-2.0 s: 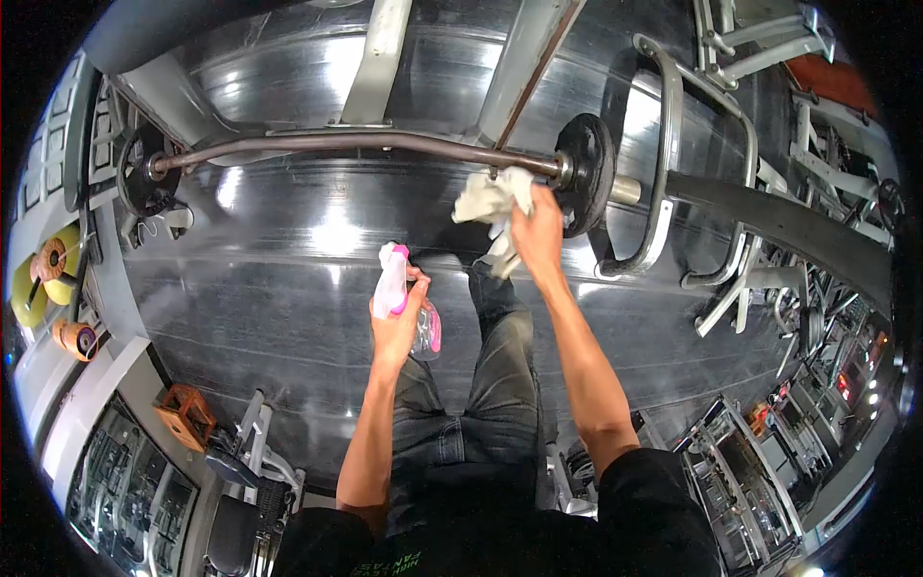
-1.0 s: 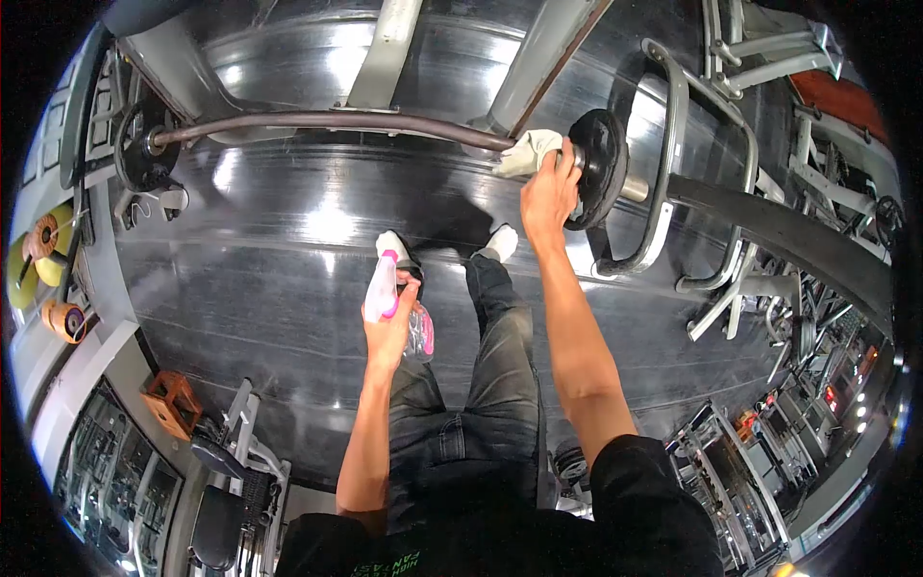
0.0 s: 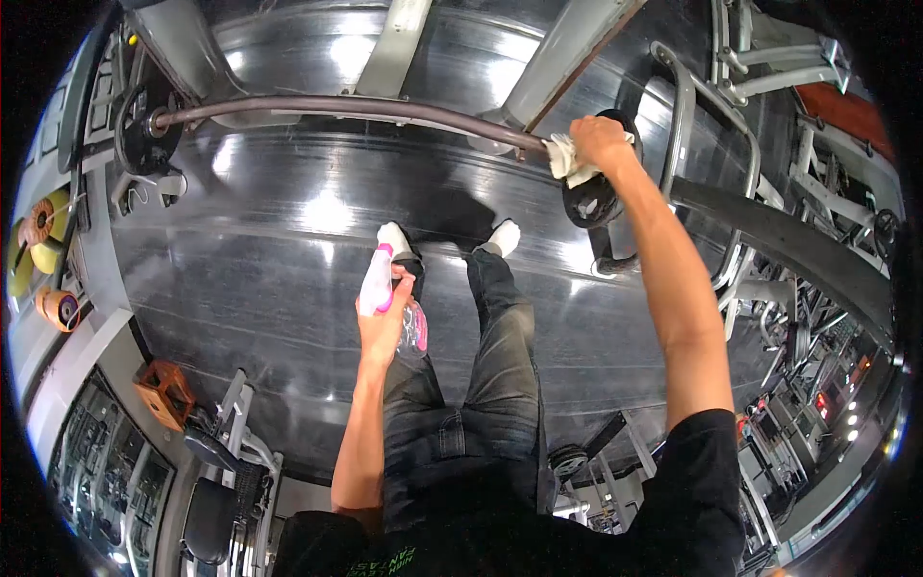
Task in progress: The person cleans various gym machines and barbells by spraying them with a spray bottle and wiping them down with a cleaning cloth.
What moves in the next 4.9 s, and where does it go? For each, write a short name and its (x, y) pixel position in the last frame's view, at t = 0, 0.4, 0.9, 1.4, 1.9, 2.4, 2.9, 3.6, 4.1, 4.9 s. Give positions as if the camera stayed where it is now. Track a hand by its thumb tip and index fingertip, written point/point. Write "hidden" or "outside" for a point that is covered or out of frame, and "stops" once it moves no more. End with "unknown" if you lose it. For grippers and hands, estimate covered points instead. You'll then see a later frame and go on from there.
clear spray bottle with pink and white trigger head: (391, 300) (391, 300) (374, 296) (366, 320) (372, 335) (359, 348) (346, 354) (381, 339) (316, 343) (272, 320)
off-white cleaning cloth: (570, 159) (509, 123) (508, 128) (489, 127) (479, 147) (434, 126) (364, 81) (454, 111) (316, 92) (332, 91)
left hand: (408, 280)/(390, 254) (408, 281)/(389, 254) (387, 273)/(379, 259) (381, 302)/(366, 280) (384, 316)/(372, 297) (368, 328)/(359, 316) (347, 333)/(342, 325) (380, 318)/(375, 310) (315, 323)/(311, 315) (271, 300)/(269, 289)
right hand: (579, 159)/(580, 136) (527, 134)/(523, 110) (517, 150)/(519, 115) (474, 130)/(468, 102) (480, 157)/(471, 149) (438, 129)/(414, 107) (396, 94)/(382, 72) (462, 106)/(446, 91) (314, 99)/(329, 85) (320, 93)/(347, 86)

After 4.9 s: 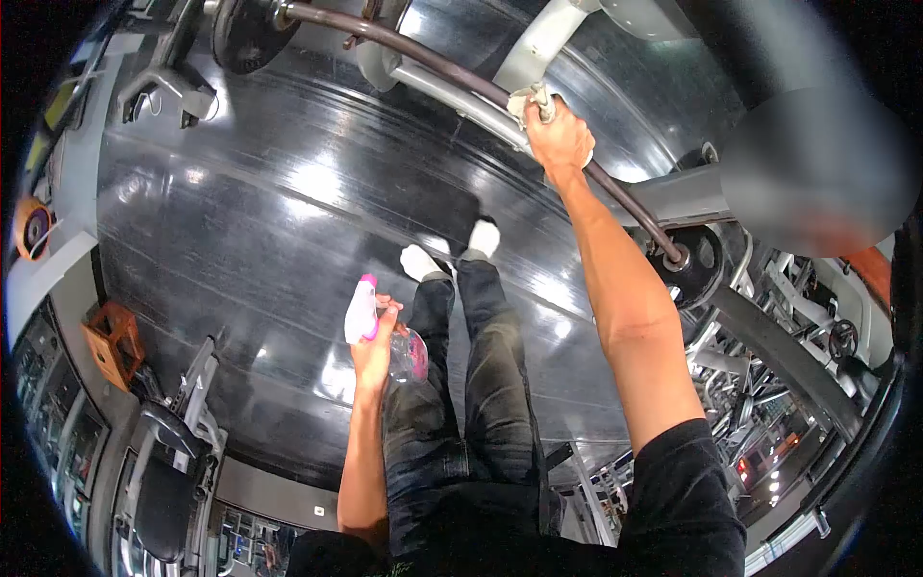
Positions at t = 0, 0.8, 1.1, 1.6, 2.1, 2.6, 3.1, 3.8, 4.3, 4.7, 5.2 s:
clear spray bottle with pink and white trigger head: (384, 330) (417, 311) (427, 285) (434, 271) (286, 228) (268, 236) (236, 223) (227, 229) (206, 223) (199, 230) (203, 155)
off-white cleaning cloth: (535, 108) (529, 109) (526, 110) (523, 105) (476, 97) (525, 111) (400, 22) (382, 23) (317, 30) (308, 27) (424, 70)
left hand: (391, 308)/(380, 290) (430, 286)/(417, 265) (442, 261)/(429, 250) (450, 250)/(443, 237) (306, 202)/(304, 188) (290, 212)/(289, 199) (253, 199)/(252, 185) (246, 204)/(245, 194) (219, 200)/(219, 188) (213, 206)/(212, 192) (227, 136)/(227, 124)
right hand: (530, 105)/(545, 110) (525, 101)/(538, 115) (523, 111)/(538, 118) (520, 107)/(531, 114) (457, 98)/(449, 71) (516, 132)/(542, 100) (429, 14)/(473, 3) (395, 43)/(399, 9) (364, 66)/(333, 35) (332, 48)/(316, 12) (449, 93)/(459, 67)

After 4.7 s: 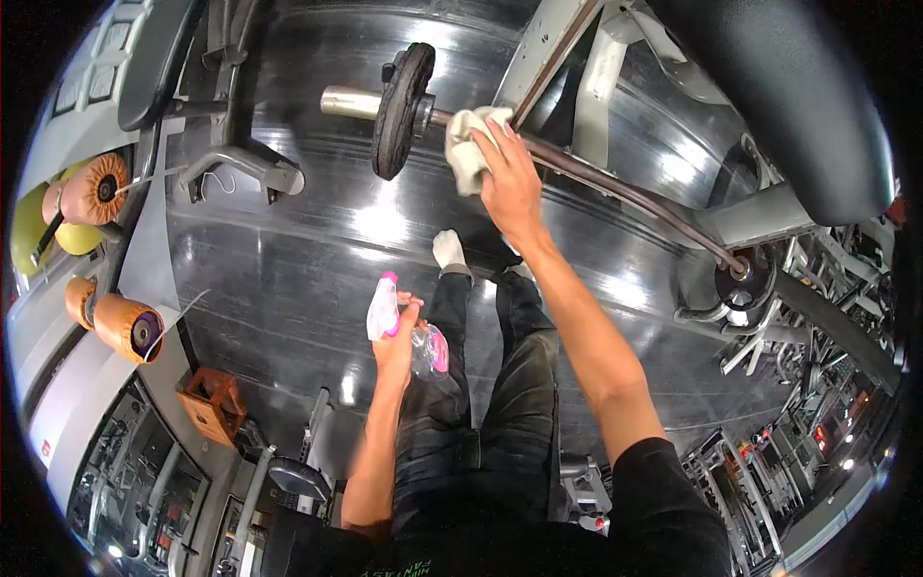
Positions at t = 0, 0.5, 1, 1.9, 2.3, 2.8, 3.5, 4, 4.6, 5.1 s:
clear spray bottle with pink and white trigger head: (404, 327) (418, 275) (433, 337) (275, 258) (239, 225) (232, 237) (173, 373) (64, 254) hidden hidden
off-white cleaning cloth: (470, 146) (554, 165) (544, 161) (289, 93) (335, 93) (319, 99) (394, 279) (337, 100) hidden hidden
left hand: (415, 307)/(406, 293) (444, 259)/(436, 246) (450, 314)/(423, 283) (279, 230)/(267, 212) (246, 199)/(243, 187) (238, 207)/(237, 198) (162, 341)/(158, 319) (60, 224)/(63, 204) unknown
right hand: (496, 165)/(478, 133) (579, 186)/(580, 161) (556, 209)/(549, 178) (337, 79)/(331, 53) (357, 122)/(340, 98) (348, 113)/(330, 89) (406, 267)/(417, 235) (363, 80)/(371, 77) unknown

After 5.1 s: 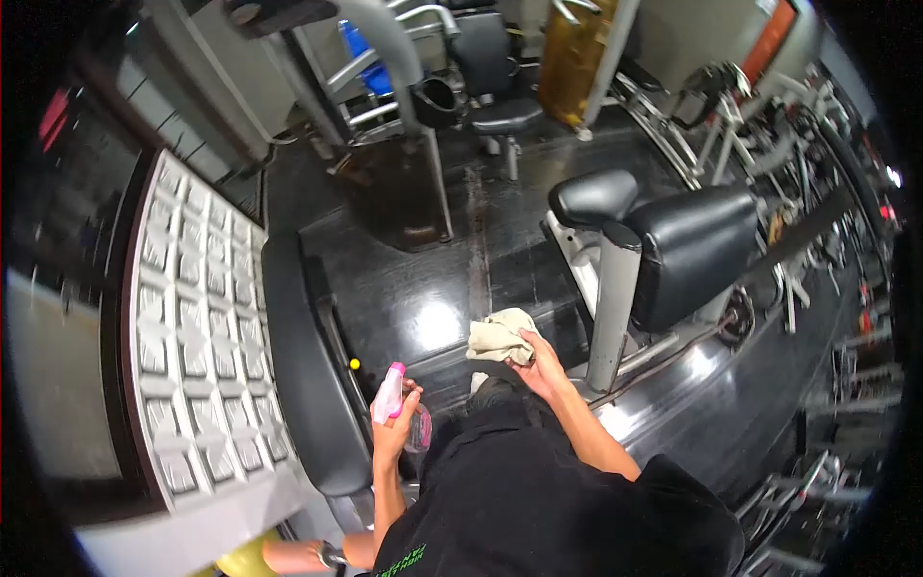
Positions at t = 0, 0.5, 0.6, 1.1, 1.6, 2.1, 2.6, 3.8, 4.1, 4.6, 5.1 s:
clear spray bottle with pink and white trigger head: (401, 407) (443, 280) (440, 265) (525, 263) (520, 294) (540, 306) (549, 282) (539, 271) stops
off-white cleaning cloth: (500, 338) (570, 322) (562, 339) (464, 406) (464, 428) (548, 384) (607, 347) (606, 262) (594, 338) (596, 306) (603, 260)
left hand: (414, 392)/(408, 379) (462, 283)/(470, 263) (457, 274)/(469, 255) (536, 279)/(538, 270) (529, 307)/(532, 298) (550, 315)/(555, 309) (558, 295)/(560, 290) (551, 284)/(552, 279) (552, 288)/(553, 284) (558, 280)/(562, 278) (557, 278)/(564, 272)
right hand: (523, 331)/(513, 328) (585, 338)/(584, 333) (567, 350)/(569, 348) (465, 415)/(467, 415) (461, 435)/(467, 439) (536, 389)/(553, 400) (597, 350)/(619, 360) (602, 290)/(608, 281) (584, 344)/(593, 334) (592, 322)/(602, 314) (594, 288)/(606, 279)

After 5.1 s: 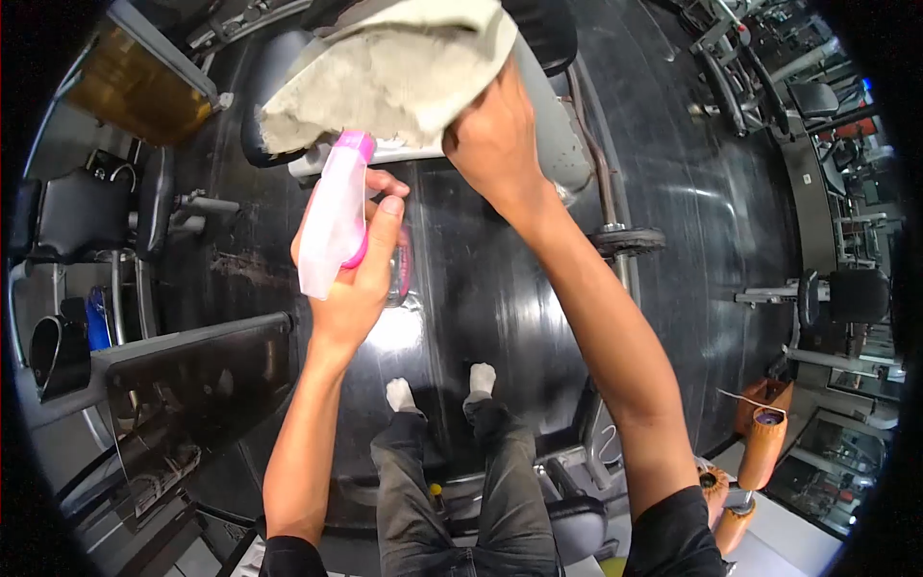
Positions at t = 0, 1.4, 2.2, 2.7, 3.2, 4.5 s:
clear spray bottle with pink and white trigger head: (355, 228) (405, 258) (410, 520) (266, 531) (127, 316) (162, 54)
off-white cleaning cloth: (392, 72) (552, 170) (562, 277) (482, 304) (236, 128) outside
left hand: (396, 204)/(385, 175) (434, 228)/(428, 199) (430, 483)/(399, 448) (272, 501)/(235, 458) (128, 274)/(135, 264) (179, 33)/(185, 33)
right hand: (449, 117)/(441, 81) (550, 195)/(552, 180) (594, 301)/(584, 257) (590, 271)/(533, 267) (273, 72)/(287, 93) outside

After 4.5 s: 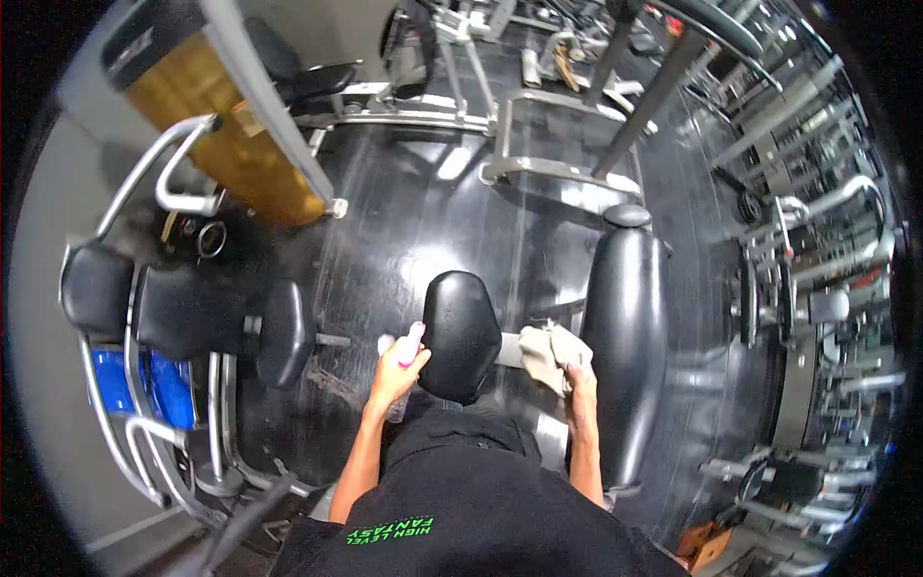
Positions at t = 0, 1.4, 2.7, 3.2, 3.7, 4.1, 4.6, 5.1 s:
clear spray bottle with pink and white trigger head: (405, 364) (375, 239) (366, 277) (404, 273) (399, 264) (400, 269) (417, 280) (428, 291)
off-white cleaning cloth: (554, 355) (445, 393) (415, 381) (486, 311) (497, 372) (485, 276) (465, 389) (506, 345)
left hand: (427, 354)/(421, 337) (397, 240)/(402, 232) (378, 286)/(391, 279) (411, 282)/(418, 279) (407, 273)/(410, 271) (408, 279)/(411, 277) (424, 288)/(437, 279) (434, 301)/(446, 297)
right hand: (570, 365)/(569, 351) (461, 421)/(467, 407) (427, 402)/(430, 392) (467, 295)/(478, 288) (502, 361)/(509, 363) (470, 279)/(478, 270) (448, 386)/(461, 384) (496, 346)/(507, 345)

